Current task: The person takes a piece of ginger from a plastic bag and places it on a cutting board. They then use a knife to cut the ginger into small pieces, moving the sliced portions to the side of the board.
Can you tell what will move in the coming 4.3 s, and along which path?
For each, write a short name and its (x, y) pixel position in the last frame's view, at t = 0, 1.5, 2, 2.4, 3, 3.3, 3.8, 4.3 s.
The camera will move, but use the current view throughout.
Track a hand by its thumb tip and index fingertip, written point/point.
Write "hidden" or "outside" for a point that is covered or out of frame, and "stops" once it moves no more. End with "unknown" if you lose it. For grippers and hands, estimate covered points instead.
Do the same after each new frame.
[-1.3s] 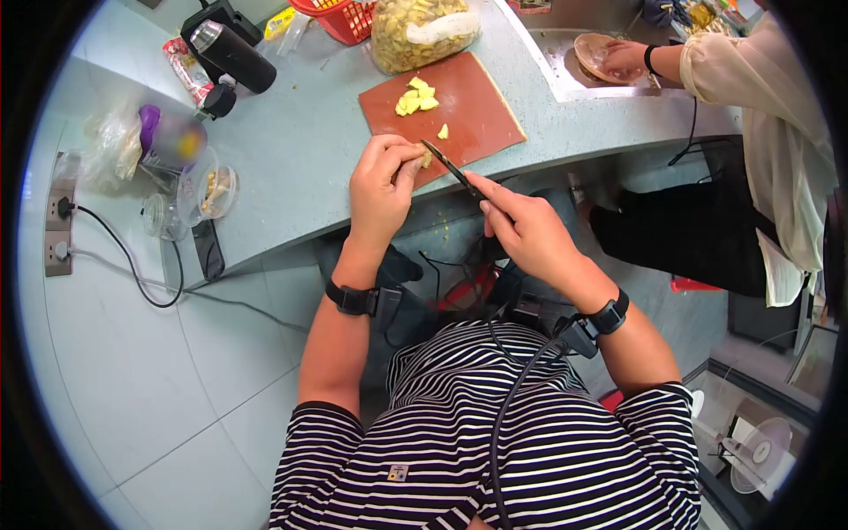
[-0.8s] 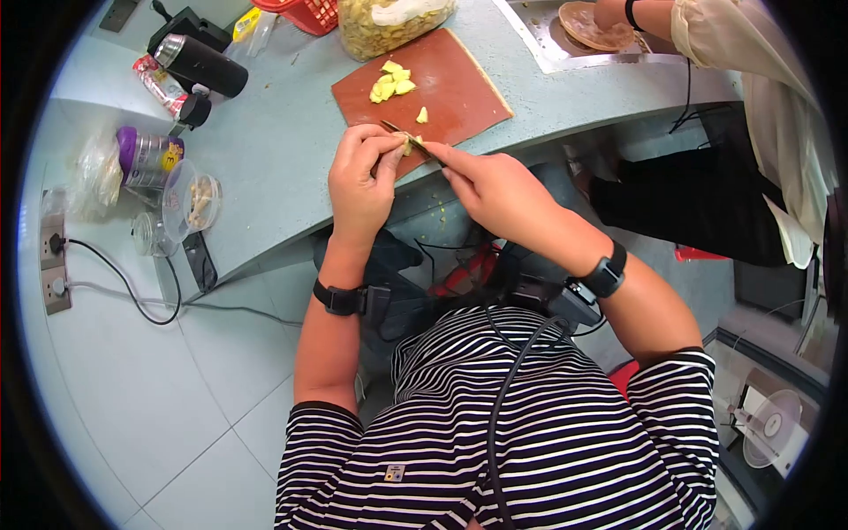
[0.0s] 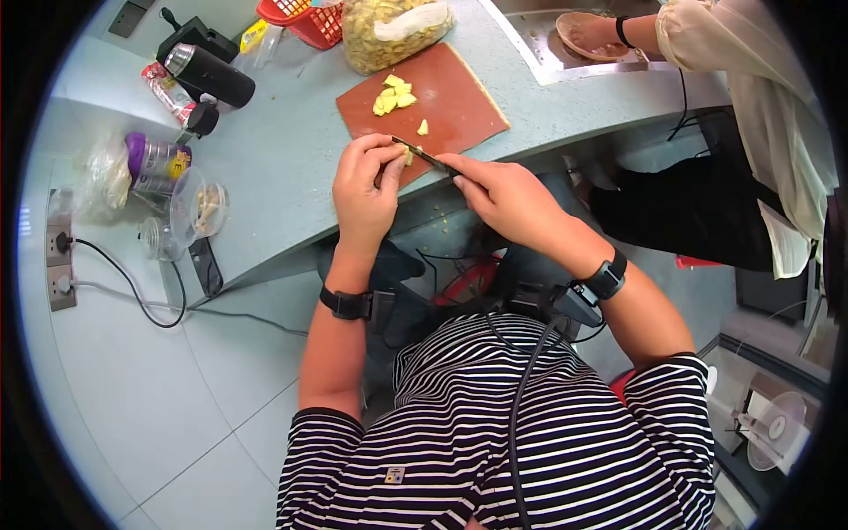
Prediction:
black kitchen knife: (431, 160) (440, 140) (438, 152) (441, 158) (434, 164) (432, 162) (420, 157) (423, 150)
right hand: (459, 185)/(443, 162) (464, 162)/(461, 146) (464, 180)/(458, 160) (472, 191)/(457, 161) (471, 200)/(452, 168) (465, 196)/(447, 162) (448, 184)/(434, 153) (451, 177)/(441, 153)

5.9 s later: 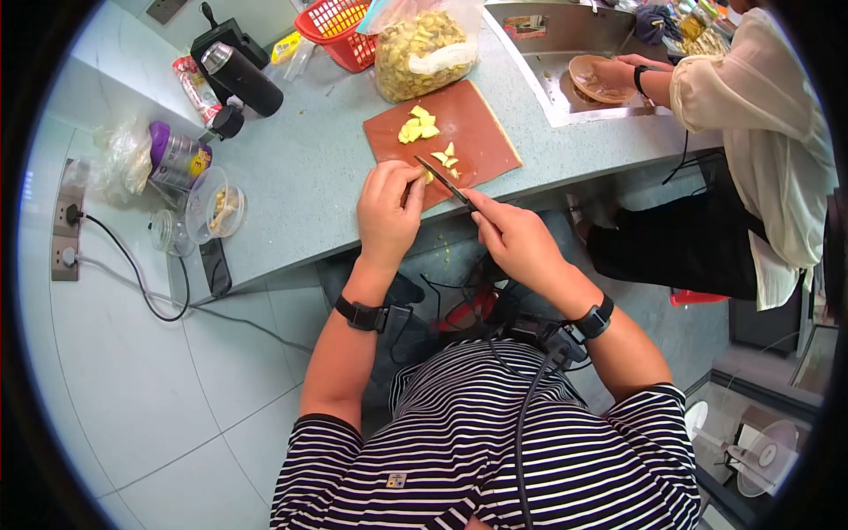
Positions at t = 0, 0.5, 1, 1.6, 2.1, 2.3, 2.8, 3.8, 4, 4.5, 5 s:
right hand: (476, 220)/(462, 188) (465, 212)/(460, 190) (472, 217)/(464, 195) (467, 215)/(461, 197) (469, 218)/(463, 199) (472, 219)/(465, 202) (470, 220)/(463, 203) (466, 218)/(464, 199) (477, 220)/(474, 204) stops

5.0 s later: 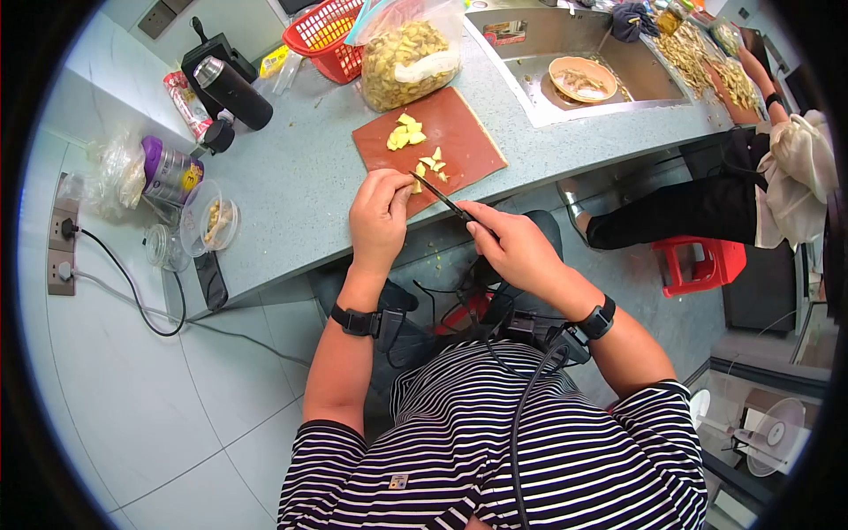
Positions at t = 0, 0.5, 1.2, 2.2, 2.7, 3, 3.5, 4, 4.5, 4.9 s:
black kitchen knife: (448, 201) (441, 197) (442, 199) (445, 201) (444, 203) (441, 202) (437, 198) (433, 197) (437, 202) (432, 191)
right hand: (470, 231)/(459, 205) (462, 226)/(456, 204) (463, 224)/(455, 203) (470, 232)/(462, 211) (466, 233)/(461, 210) (462, 231)/(455, 207) (459, 227)/(457, 207) (455, 225)/(454, 204) (461, 232)/(459, 211) (455, 218)/(452, 199)

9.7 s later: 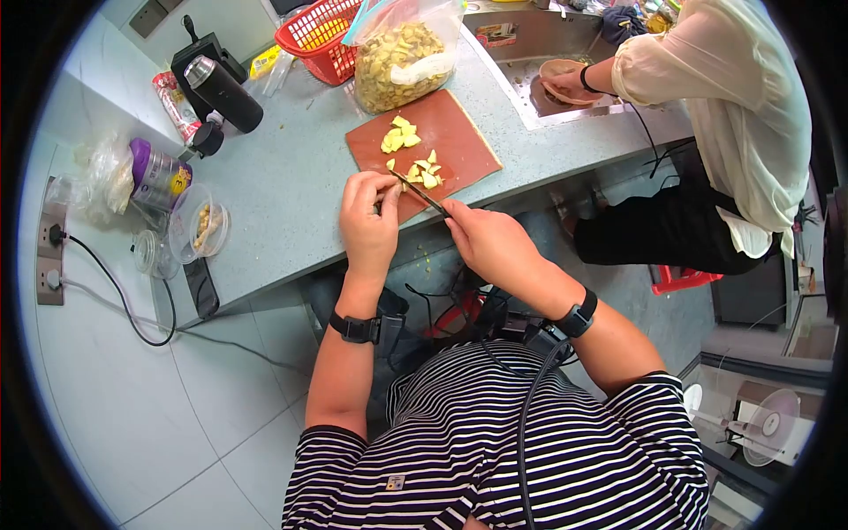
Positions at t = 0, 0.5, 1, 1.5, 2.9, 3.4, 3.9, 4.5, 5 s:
right hand: (449, 225)/(448, 205) (449, 229)/(447, 211) (452, 229)/(453, 210) (451, 226)/(456, 216) (460, 234)/(456, 220) (445, 228)/(448, 215) (451, 229)/(445, 203) (453, 234)/(436, 197) (443, 227)/(424, 190)

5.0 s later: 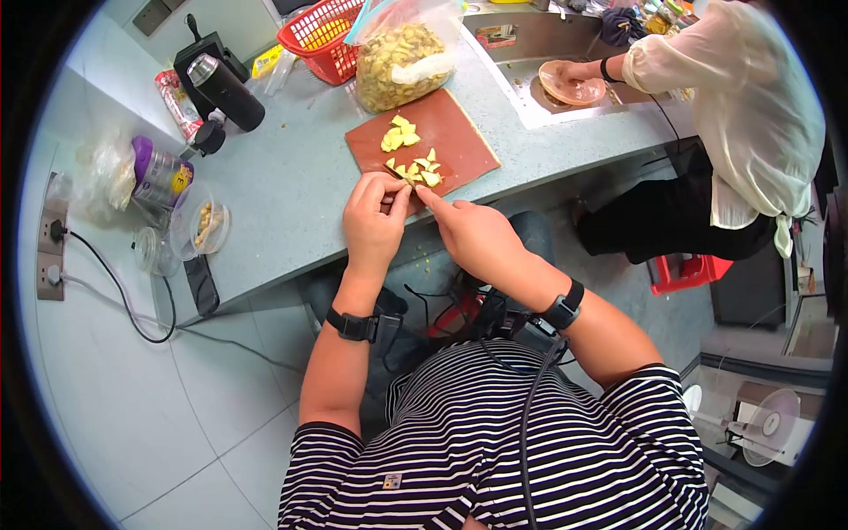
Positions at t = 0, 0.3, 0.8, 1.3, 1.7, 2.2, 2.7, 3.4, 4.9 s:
right hand: (443, 225)/(424, 187) (459, 238)/(439, 202) (453, 215)/(439, 183) (456, 220)/(442, 181) (453, 224)/(437, 189) (439, 216)/(426, 186) (452, 221)/(439, 186) (451, 226)/(437, 188) (453, 228)/(437, 192)

